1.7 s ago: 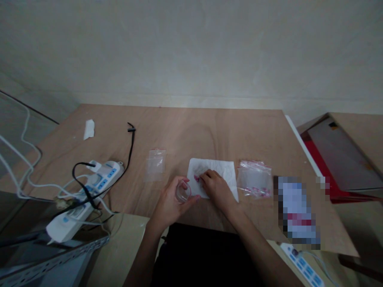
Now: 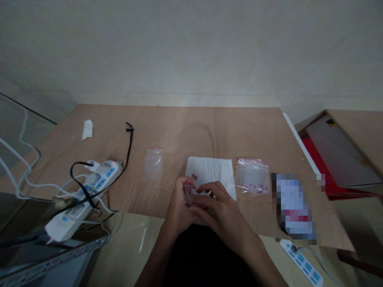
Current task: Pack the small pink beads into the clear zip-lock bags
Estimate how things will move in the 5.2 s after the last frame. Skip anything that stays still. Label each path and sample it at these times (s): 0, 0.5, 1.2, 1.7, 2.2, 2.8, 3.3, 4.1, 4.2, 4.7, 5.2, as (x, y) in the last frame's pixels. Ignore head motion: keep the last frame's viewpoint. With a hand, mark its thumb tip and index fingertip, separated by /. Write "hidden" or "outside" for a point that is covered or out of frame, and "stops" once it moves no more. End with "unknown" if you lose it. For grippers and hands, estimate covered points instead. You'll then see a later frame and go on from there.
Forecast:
clear zip-lock bag: (191, 196) (197, 203) (198, 194) (200, 186) (201, 194) (204, 194) (252, 173) stops
clear zip-lock bag: (154, 163) (154, 163) (154, 163) (154, 163) (154, 163) (154, 163) (155, 156) (189, 190) (191, 191) (197, 202) (188, 203)
left hand: (202, 203)/(191, 186) (192, 190)/(191, 190) (194, 178)/(194, 182) (196, 173)/(193, 181) (204, 187)/(200, 193) (205, 187)/(211, 190) (165, 157)/(144, 154) (193, 197)/(193, 174) (192, 199)/(193, 176) (200, 212)/(199, 182) (192, 202)/(189, 197)
right hand: (192, 206)/(190, 205) (205, 199)/(201, 202) (206, 181)/(211, 173) (207, 175)/(208, 173) (201, 186)/(202, 192) (207, 186)/(205, 191) (254, 159)/(260, 155) (200, 187)/(196, 186) (201, 185)/(196, 187) (204, 200)/(197, 204) (198, 189)/(196, 186)

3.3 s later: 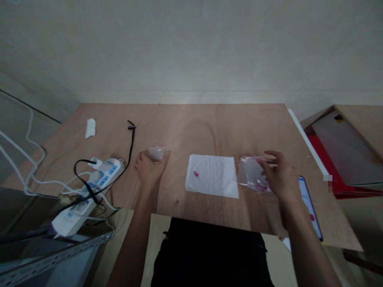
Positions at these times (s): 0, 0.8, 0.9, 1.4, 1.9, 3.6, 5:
clear zip-lock bag: (156, 154) (190, 187) (192, 188) (198, 200) (188, 200) (192, 203) (207, 204)
left hand: (166, 155)/(146, 152) (195, 195)/(194, 172) (194, 197)/(194, 173) (202, 210)/(200, 180) (194, 199)/(191, 194) (202, 205)/(195, 186) (207, 196)/(207, 201)
right hand: (257, 156)/(264, 153) (201, 185)/(198, 184) (202, 183)/(198, 185) (205, 198)/(199, 202) (200, 187)/(198, 184) (207, 197)/(201, 200) (207, 195)/(204, 201)

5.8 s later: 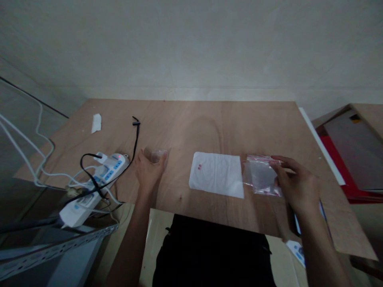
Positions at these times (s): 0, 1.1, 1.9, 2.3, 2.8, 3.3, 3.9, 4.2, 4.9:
clear zip-lock bag: (158, 157) (168, 167) (190, 178) (191, 178) (196, 188) (197, 181) (203, 194) (200, 199) (199, 194)
left hand: (165, 154)/(145, 150) (165, 161)/(166, 158) (183, 171)/(191, 169) (184, 171)/(194, 171) (189, 172)/(190, 174) (205, 186)/(203, 188) (206, 198)/(202, 201) (202, 201)/(198, 205) (195, 187)/(193, 188)
right hand: (272, 160)/(270, 159) (201, 167)/(195, 170) (193, 172)/(188, 168) (199, 178)/(195, 172) (206, 177)/(205, 176) (213, 174)/(211, 173) (222, 191)/(225, 194) (219, 189)/(221, 194) (208, 190)/(207, 183)

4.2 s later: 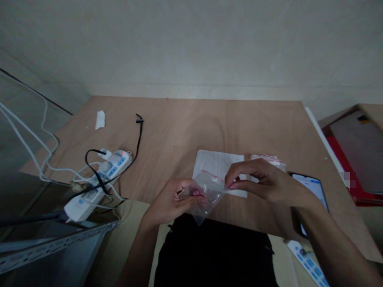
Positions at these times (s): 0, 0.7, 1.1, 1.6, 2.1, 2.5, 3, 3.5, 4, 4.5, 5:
clear zip-lock bag: (206, 195) (206, 190) (206, 197) (205, 204) (211, 207) (213, 202) (208, 187) (206, 189) (209, 188) (211, 183) (233, 188)
left hand: (208, 198)/(203, 202) (201, 184)/(198, 185) (207, 189)/(209, 191) (206, 196)/(210, 201) (207, 202)/(207, 204) (214, 198)/(210, 192) (199, 182)/(197, 172) (197, 186)/(197, 191) (209, 182)/(208, 183) (216, 176)/(217, 177) (231, 181)/(227, 183)
right hand: (226, 186)/(228, 192) (215, 187)/(213, 180) (213, 188)/(206, 184) (213, 195)/(209, 199) (215, 195)/(211, 203) (214, 191)/(211, 196) (219, 181)/(219, 185) (215, 182)/(215, 187) (215, 181)/(214, 183) (215, 178)/(216, 176) (232, 182)/(228, 182)

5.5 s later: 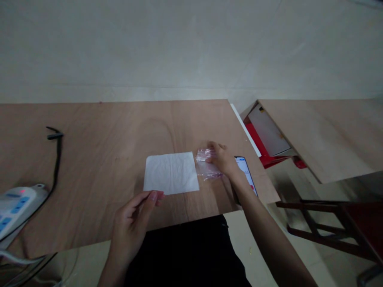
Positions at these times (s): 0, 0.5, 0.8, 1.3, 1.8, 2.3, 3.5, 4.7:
stack of clear zip-lock bags: (208, 164) (209, 158) (145, 162) (93, 175) (99, 171) stops
clear zip-lock bag: hidden hidden hidden hidden (88, 172) (86, 200) (150, 216) (128, 195)
left hand: (156, 192)/(160, 196) (161, 202)/(164, 203) (136, 206)/(142, 201) (68, 235)/(80, 228) (118, 166)/(112, 171) (108, 187)/(111, 189) (161, 195)/(162, 211) (165, 165)/(169, 176)
right hand: (210, 159)/(208, 143) (214, 148)/(214, 146) (151, 146)/(159, 142) (117, 163)/(115, 165) (134, 168)/(129, 164) (118, 187)/(108, 187) (166, 234)/(157, 182) (164, 182)/(168, 185)

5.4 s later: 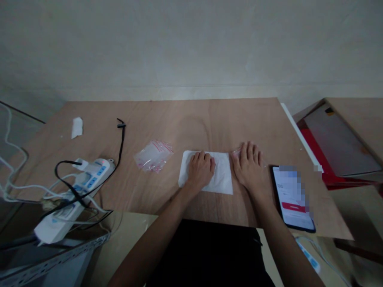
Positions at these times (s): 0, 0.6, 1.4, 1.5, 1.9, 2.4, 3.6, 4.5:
clear zip-lock bag: hidden hidden (152, 156) (148, 157) (170, 171) (192, 179) (209, 197) (217, 164)
left hand: (213, 158)/(213, 163) (157, 146)/(152, 154) (152, 150)/(153, 157) (149, 150)/(149, 157) (177, 162)/(172, 171) (194, 171)/(197, 182) (195, 184)/(192, 200) unknown
right hand: (234, 154)/(246, 144) (237, 154)/(250, 144) (238, 155)/(244, 146) (239, 155)/(244, 146) (199, 170)/(192, 165) (200, 180)/(187, 176) (204, 214)/(202, 184) (213, 170)/(211, 152)

